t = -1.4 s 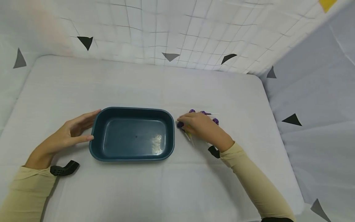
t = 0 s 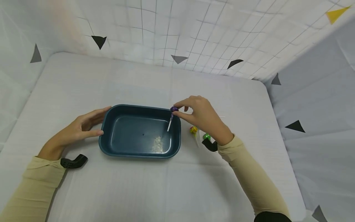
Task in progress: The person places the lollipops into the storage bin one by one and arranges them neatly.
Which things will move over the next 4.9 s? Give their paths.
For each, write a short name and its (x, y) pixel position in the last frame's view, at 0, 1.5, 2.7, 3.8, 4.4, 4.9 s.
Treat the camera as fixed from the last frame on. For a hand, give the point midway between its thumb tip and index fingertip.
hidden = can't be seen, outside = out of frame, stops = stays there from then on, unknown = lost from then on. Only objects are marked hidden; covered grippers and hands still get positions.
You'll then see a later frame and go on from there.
purple lollipop: (173, 113) (116, 124) (115, 126) (116, 123) stops
right hand: (177, 111) (120, 120) (119, 121) (120, 117) (138, 114) (166, 112)

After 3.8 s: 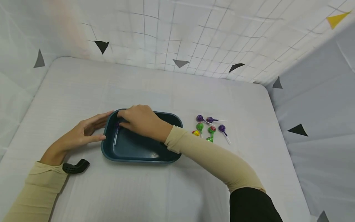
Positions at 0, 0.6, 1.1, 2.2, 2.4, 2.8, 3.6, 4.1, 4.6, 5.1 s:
right hand: (122, 122) (140, 119) (168, 116) (219, 123) (223, 126) (224, 127) (225, 129) (225, 128) (224, 127) (222, 123)

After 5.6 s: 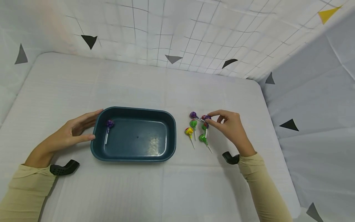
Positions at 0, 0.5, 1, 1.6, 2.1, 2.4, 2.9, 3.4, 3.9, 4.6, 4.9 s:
purple lollipop: (208, 120) (200, 118) (188, 116) (174, 115) (161, 113) (155, 111) (146, 111) (136, 111) (127, 114) (120, 120) (119, 124)
right hand: (211, 118) (202, 116) (191, 113) (175, 114) (163, 112) (158, 110) (148, 110) (137, 109) (128, 112) (121, 118) (119, 121)

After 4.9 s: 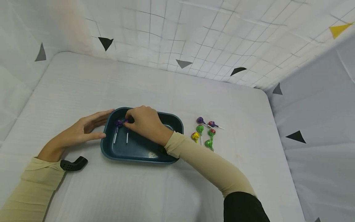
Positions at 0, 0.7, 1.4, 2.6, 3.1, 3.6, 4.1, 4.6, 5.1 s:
right hand: (128, 121) (127, 123) (128, 124) (127, 123) (127, 122) (133, 118) (152, 111) (171, 109) (197, 110)

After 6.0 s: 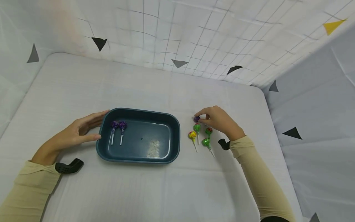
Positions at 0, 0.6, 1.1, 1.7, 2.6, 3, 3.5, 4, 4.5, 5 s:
purple lollipop: (197, 120) (200, 117) (201, 117) (201, 117) (201, 114) (197, 112) (188, 113) (178, 113) (168, 114) (158, 115)
right hand: (201, 120) (203, 117) (204, 116) (204, 117) (204, 113) (199, 112) (191, 112) (180, 113) (171, 114) (160, 116)

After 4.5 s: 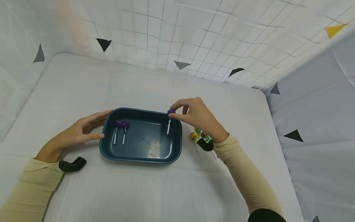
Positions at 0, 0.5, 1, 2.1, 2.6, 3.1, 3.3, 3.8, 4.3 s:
purple lollipop: (171, 115) (161, 115) (151, 118) (136, 123) (134, 126) stops
right hand: (173, 114) (163, 116) (153, 118) (138, 123) (136, 125) stops

